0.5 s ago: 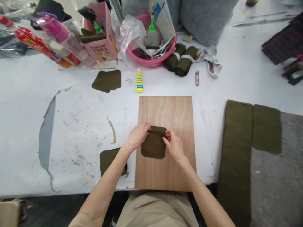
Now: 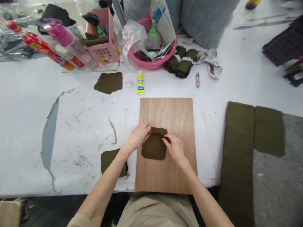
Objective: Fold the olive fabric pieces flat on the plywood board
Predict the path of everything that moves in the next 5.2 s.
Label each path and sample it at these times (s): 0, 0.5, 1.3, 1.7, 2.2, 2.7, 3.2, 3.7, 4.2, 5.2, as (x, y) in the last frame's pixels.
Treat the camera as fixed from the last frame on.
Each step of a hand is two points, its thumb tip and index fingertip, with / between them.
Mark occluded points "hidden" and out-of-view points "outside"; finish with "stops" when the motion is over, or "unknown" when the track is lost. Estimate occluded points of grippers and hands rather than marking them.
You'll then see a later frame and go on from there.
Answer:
left hand: (148, 134)/(150, 135) (148, 138)/(146, 137) (147, 148)/(142, 153) (147, 148)/(141, 154) (145, 145)/(141, 146) (148, 139)/(147, 137) (148, 139)/(147, 136) (149, 138)/(155, 131) (150, 140)/(148, 138) (147, 143)/(144, 148)
right hand: (165, 139)/(164, 139) (164, 138)/(165, 138) (164, 137)/(165, 138) (164, 138)/(165, 138) (165, 136)/(166, 132) (165, 136)/(166, 132) (165, 136)/(165, 135) (164, 139)/(164, 140) (164, 138)/(165, 132) (164, 138)/(165, 131)

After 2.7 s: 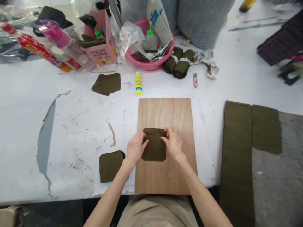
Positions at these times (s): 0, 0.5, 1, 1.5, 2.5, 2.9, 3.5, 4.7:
left hand: (147, 140)/(146, 138) (147, 140)/(146, 137) (148, 139)/(154, 131) (149, 141)/(147, 138) (146, 144)/(144, 149) (146, 144)/(142, 149) (146, 144)/(142, 149) (146, 144)/(142, 141)
right hand: (164, 136)/(165, 133) (164, 137)/(164, 135) (163, 139)/(163, 140) (163, 139)/(164, 132) stops

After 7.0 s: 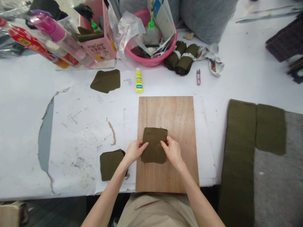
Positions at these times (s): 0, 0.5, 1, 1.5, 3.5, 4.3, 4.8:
olive fabric piece: (154, 146) (155, 145) (155, 145) (155, 146) (211, 172) (275, 151) (269, 149)
left hand: (148, 143)/(147, 147) (148, 144)/(145, 148) (147, 144)/(143, 148) (147, 144)/(143, 148) (208, 158)/(202, 154) (272, 136)/(262, 139) (262, 134)/(255, 137)

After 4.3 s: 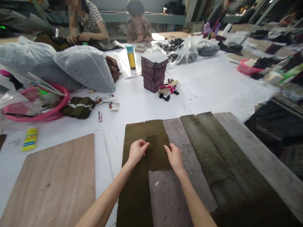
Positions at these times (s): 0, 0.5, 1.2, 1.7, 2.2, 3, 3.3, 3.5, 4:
olive fabric piece: (158, 153) (158, 154) (157, 154) (157, 155) (152, 151) (154, 152) (159, 154) stops
left hand: (149, 143)/(147, 148) (148, 143)/(146, 148) (148, 143)/(145, 148) (149, 144)/(146, 148) (148, 146)/(143, 147) (149, 147)/(144, 145) (146, 154)/(143, 150) (150, 175)/(145, 169) outside
right hand: (166, 146)/(167, 151) (166, 145)/(168, 148) (165, 145)/(168, 147) (165, 146)/(168, 146) (166, 145)/(167, 144) (164, 157)/(165, 152) (208, 201)/(207, 195) outside/(243, 225) outside

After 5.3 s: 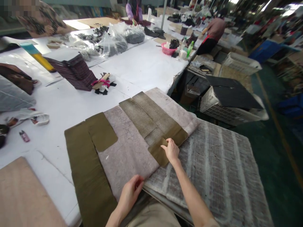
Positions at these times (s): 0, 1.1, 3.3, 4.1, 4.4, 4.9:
olive fabric piece: (160, 153) (160, 155) (50, 159) stops
left hand: (143, 182)/(144, 183) (148, 167)/(145, 161) outside outside outside outside
right hand: (163, 144)/(166, 142) (158, 155)/(157, 149) unknown

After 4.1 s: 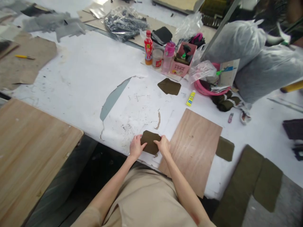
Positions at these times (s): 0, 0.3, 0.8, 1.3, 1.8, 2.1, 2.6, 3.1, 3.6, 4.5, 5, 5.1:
stack of olive fabric pieces: (151, 143) (150, 142) (159, 150) (187, 165) (188, 164) (190, 164) (190, 161) (202, 170) (208, 177) (210, 182) stops
left hand: (145, 143)/(142, 136) (145, 143)/(142, 136) (153, 147)/(150, 136) (180, 163)/(181, 159) (182, 161)/(182, 157) (183, 162)/(184, 157) (186, 161)/(186, 157) (193, 167)/(192, 159) (198, 169)/(195, 160) stops
right hand: (155, 141)/(159, 138) (153, 142)/(155, 140) (163, 153)/(163, 146) (185, 167)/(187, 160) (186, 165)/(187, 161) (191, 165)/(190, 163) (189, 161)/(188, 159) (202, 169)/(197, 161) (204, 173)/(201, 166) (213, 179)/(218, 167) (215, 182)/(220, 171) (216, 182)/(219, 171)

